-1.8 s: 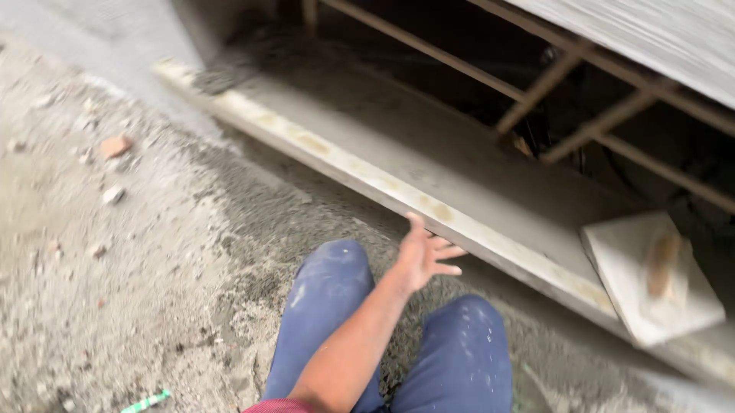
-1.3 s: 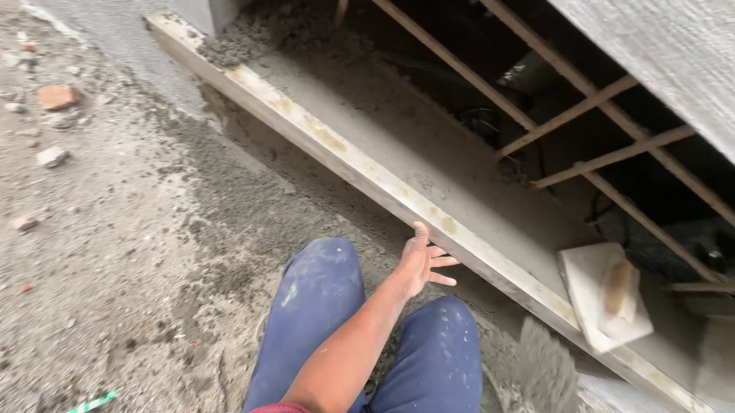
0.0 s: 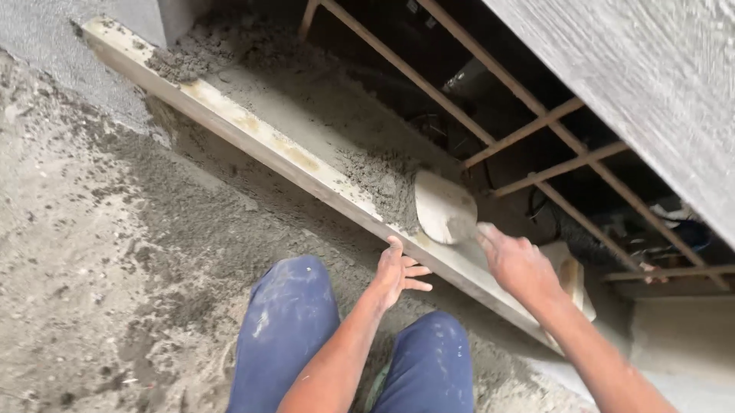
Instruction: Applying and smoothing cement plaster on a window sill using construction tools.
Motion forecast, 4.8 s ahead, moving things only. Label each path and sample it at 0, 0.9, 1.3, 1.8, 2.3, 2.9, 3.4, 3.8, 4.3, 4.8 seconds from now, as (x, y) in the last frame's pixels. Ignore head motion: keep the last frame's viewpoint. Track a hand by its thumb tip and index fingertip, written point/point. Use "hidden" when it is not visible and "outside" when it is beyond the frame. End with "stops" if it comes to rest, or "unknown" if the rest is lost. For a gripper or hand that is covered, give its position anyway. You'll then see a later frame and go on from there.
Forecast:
steel trowel with orange handle: (457, 218) (490, 258) (443, 236) (529, 319) (510, 298) (455, 201) (512, 235) (512, 259) (381, 185) (463, 190)
left hand: (392, 235)/(400, 244) (388, 233)/(398, 242) (380, 238)/(394, 250) (378, 236)/(386, 247) (386, 234)/(395, 246) (387, 235)/(399, 246) (391, 233)/(400, 245) (396, 232)/(402, 242) (397, 233)/(417, 241) (398, 221)/(412, 231)
right hand: (483, 239)/(480, 226) (520, 302)/(512, 279) (477, 270)/(465, 246) (554, 340)/(545, 339) (536, 334)/(526, 320) (477, 228)/(476, 215) (534, 252)/(532, 245) (540, 275)/(524, 268) (416, 203)/(405, 204) (480, 217)/(479, 197)

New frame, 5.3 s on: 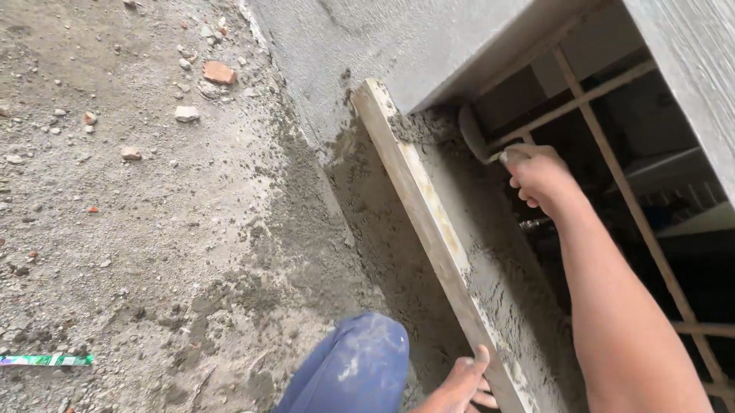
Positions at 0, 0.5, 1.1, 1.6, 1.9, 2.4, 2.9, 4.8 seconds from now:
steel trowel with orange handle: (482, 143) (462, 201) (436, 185) (441, 179) (484, 256) outside outside hidden
left hand: (481, 345)/(477, 361) (487, 342)/(484, 357) (475, 340)/(473, 359) (473, 338)/(469, 353) (485, 351)/(479, 365) (483, 360)/(486, 384) (484, 358)/(450, 360) (484, 350)/(477, 359)
right hand: (507, 155)/(502, 151) (489, 215)/(485, 215) (467, 224)/(464, 200) (468, 197)/(463, 182) (512, 283)/(505, 269) outside outside unknown

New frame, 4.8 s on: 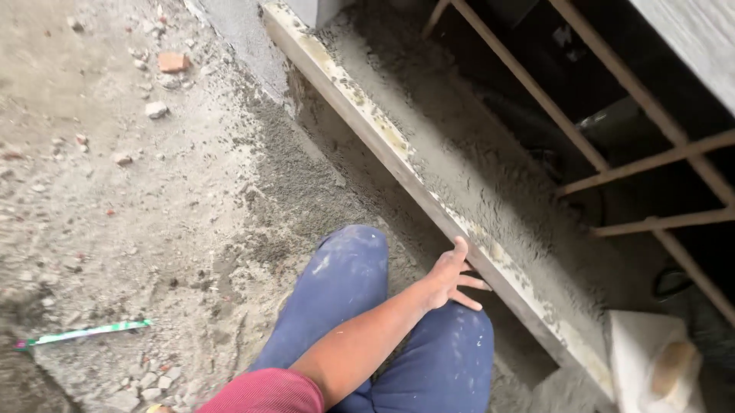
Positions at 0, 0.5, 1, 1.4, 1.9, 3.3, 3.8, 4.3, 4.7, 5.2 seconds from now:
steel trowel with orange handle: hidden (511, 126) outside outside outside outside (414, 376) (480, 290) (569, 174) outside
left hand: (463, 236)/(473, 251) (451, 237)/(456, 252) (453, 235)/(466, 251) (441, 232)/(436, 243) (436, 225)/(421, 232) (428, 229)/(417, 235) (420, 224)/(440, 237) (421, 229)/(435, 248) (421, 228)/(427, 247) (412, 230)/(414, 242)

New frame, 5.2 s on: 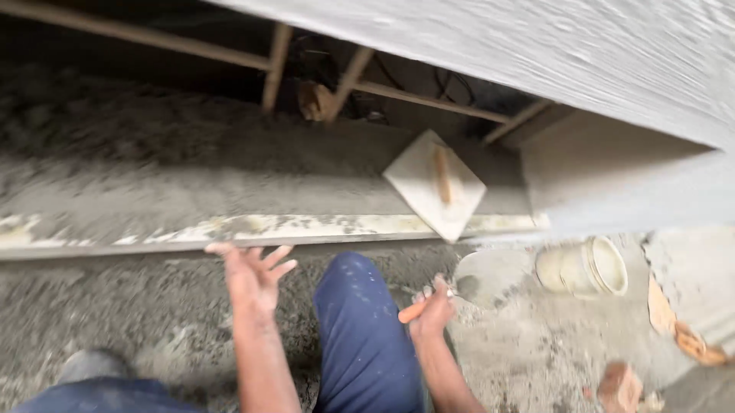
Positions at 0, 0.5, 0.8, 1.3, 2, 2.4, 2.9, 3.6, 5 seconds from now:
steel trowel with orange handle: (471, 285) (448, 279) (452, 278) (446, 278) (446, 275) (477, 274) (512, 281) (457, 160) (391, 381)
square plastering float with handle: (436, 185) (436, 185) (436, 185) (436, 185) (436, 185) (436, 185) (436, 185) (451, 189) (505, 191)
right hand: (439, 277)/(440, 283) (422, 288)/(424, 287) (419, 294)/(423, 295) (417, 292)/(420, 293) (417, 291)/(421, 293) (440, 293)/(441, 292) (469, 284)/(470, 295) (462, 196)/(480, 194) (413, 390)/(417, 393)

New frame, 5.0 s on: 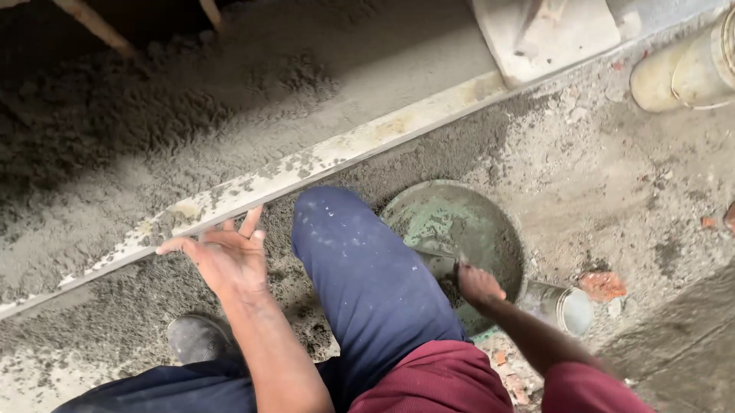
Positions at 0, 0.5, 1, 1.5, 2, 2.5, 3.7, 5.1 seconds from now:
steel trowel with orange handle: (442, 266) (428, 258) (452, 199) (509, 60) outside (244, 94) (437, 20) (258, 114)
left hand: (153, 250)/(208, 211) (156, 234)/(211, 186) (132, 234)/(188, 184) (127, 259)/(187, 211) (135, 257)/(197, 214) (139, 251)/(202, 212) (170, 250)/(224, 217) (163, 255)/(217, 210)
right hand: (467, 271)/(472, 271) (445, 255)/(453, 263) unknown

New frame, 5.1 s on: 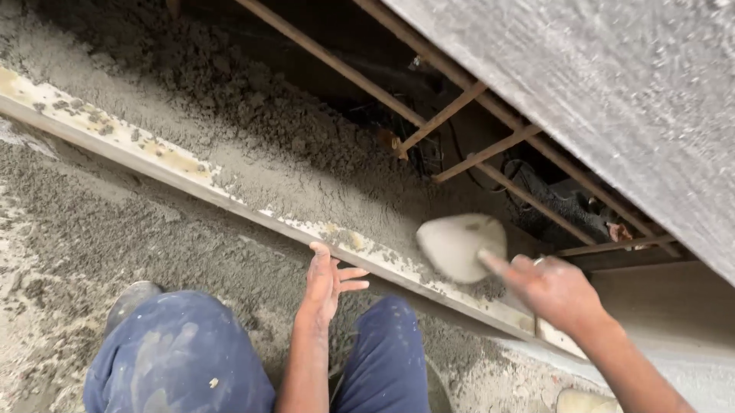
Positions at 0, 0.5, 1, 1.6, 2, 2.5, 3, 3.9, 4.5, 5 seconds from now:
steel trowel with orange handle: (471, 251) (484, 281) (517, 314) (522, 304) (483, 246) (404, 248) (514, 278) (358, 138) (216, 73) (201, 84)
left hand: (314, 244)/(336, 246) (301, 243)/(320, 248) (301, 242)/(313, 246) (303, 239)/(318, 244) (306, 241)/(327, 244) (308, 238)/(339, 238) (312, 238)/(335, 242) (328, 229)/(352, 236) (338, 215)/(370, 239) (327, 212)/(361, 224)
right hand: (519, 279)/(475, 257) (503, 305)/(483, 286) (516, 329)/(513, 317) (523, 311)/(513, 297) (491, 257)/(481, 244) (429, 278)/(407, 262) (519, 292)/(514, 277) (358, 169)/(357, 134) (217, 93)/(216, 72) (230, 102)/(202, 75)

